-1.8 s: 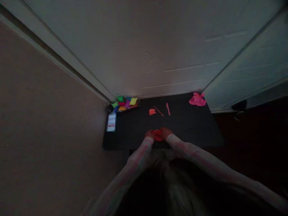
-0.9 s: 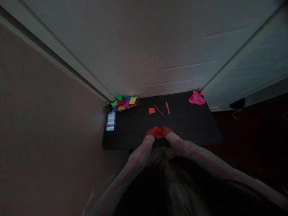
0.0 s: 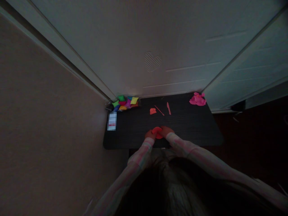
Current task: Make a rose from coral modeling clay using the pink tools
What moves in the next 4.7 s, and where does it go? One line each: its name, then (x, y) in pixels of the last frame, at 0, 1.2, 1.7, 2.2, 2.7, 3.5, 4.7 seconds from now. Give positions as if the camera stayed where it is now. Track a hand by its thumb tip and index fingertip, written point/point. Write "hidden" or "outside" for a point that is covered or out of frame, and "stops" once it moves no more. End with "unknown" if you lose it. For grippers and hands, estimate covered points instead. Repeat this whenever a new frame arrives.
flat coral clay disc: (158, 133) (177, 144) (175, 140) (170, 137) (170, 137) stops
left hand: (156, 133)/(155, 134) (164, 142)/(170, 133) (162, 142)/(170, 132) (162, 134)/(165, 125) (165, 135)/(163, 126) (162, 133)/(158, 125) (160, 135)/(161, 123)
right hand: (158, 131)/(160, 131) (179, 140)/(176, 130) (177, 137)/(172, 131) (172, 129)/(167, 127) (171, 129)/(168, 129) (175, 129)/(173, 131) (179, 132)/(173, 129)

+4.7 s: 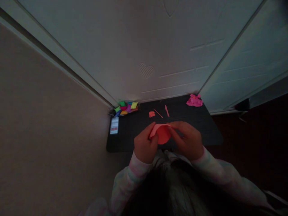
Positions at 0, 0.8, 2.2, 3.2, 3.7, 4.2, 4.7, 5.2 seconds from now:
flat coral clay disc: (162, 133) (163, 133) (140, 128) (147, 135) (137, 127) (144, 121) (136, 121) (131, 115)
left hand: (154, 134)/(156, 123) (155, 135)/(156, 138) (136, 130)/(139, 128) (142, 135)/(144, 138) (134, 124)/(137, 124) (133, 117)/(141, 112) (130, 111)/(136, 110) (124, 102)/(130, 101)
right hand: (170, 130)/(166, 128) (170, 129)/(166, 128) (144, 129)/(141, 124) (151, 133)/(147, 130) (138, 124)/(139, 126) (144, 117)/(145, 118) (143, 115)/(146, 121) (138, 126)/(133, 121)

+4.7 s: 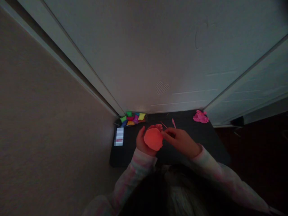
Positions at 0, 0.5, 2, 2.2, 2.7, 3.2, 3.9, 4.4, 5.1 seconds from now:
flat coral clay disc: (153, 139) (152, 134) (164, 142) (164, 142) (165, 132) (163, 128) (159, 132) (163, 142) (164, 142)
left hand: (146, 126)/(153, 127) (144, 119)/(153, 120) (157, 140)/(158, 139) (156, 141)/(156, 142) (151, 132)/(153, 131) (158, 133)/(160, 126) (149, 128)/(154, 123) (153, 135)/(158, 130) (156, 136)/(159, 131)
right hand: (162, 134)/(162, 139) (160, 147)/(155, 141) (171, 141)/(164, 140) (170, 141)/(166, 142) (169, 136)/(167, 135) (166, 138)/(163, 130) (166, 142)/(159, 135) (165, 136)/(163, 134) (168, 134)/(167, 135)

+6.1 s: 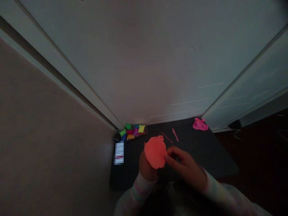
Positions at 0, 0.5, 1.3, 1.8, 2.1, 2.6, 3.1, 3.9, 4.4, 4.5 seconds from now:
flat coral clay disc: (156, 152) (156, 153) (166, 167) (166, 169) (168, 168) (174, 162) (179, 165) (169, 158) (166, 158) (167, 157)
right hand: (165, 157)/(166, 161) (164, 158)/(166, 163) (163, 162)/(163, 157) (165, 165)/(164, 158) (165, 164)/(164, 157) (171, 156)/(172, 151) (172, 158)/(173, 154) (169, 153)/(170, 153) (167, 153)/(166, 153) (168, 152)/(166, 154)

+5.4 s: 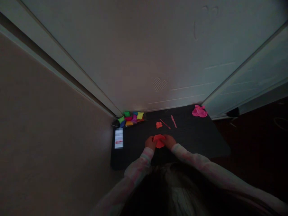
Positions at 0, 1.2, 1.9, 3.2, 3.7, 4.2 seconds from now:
flat coral clay disc: (159, 141) (159, 146) (159, 147) (158, 145) stops
left hand: (156, 140)/(156, 139) (156, 144)/(156, 145) (156, 147)/(155, 146) (155, 147)/(157, 145) (157, 147)/(158, 143) unknown

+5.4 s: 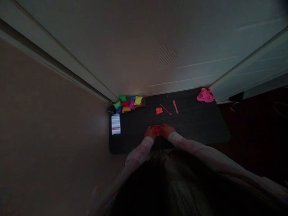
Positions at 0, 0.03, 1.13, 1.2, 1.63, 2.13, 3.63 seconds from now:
left hand: (155, 133)/(156, 129) (155, 133)/(156, 129) (155, 131)/(156, 131) (155, 131)/(156, 131) (151, 129)/(148, 126) (153, 131)/(152, 131) (157, 132)/(159, 127)
right hand: (160, 132)/(157, 128) (160, 132)/(158, 128) (160, 131)/(158, 128) (160, 131)/(158, 128) (164, 129)/(164, 125) (163, 127)/(162, 123) (159, 133)/(158, 127)

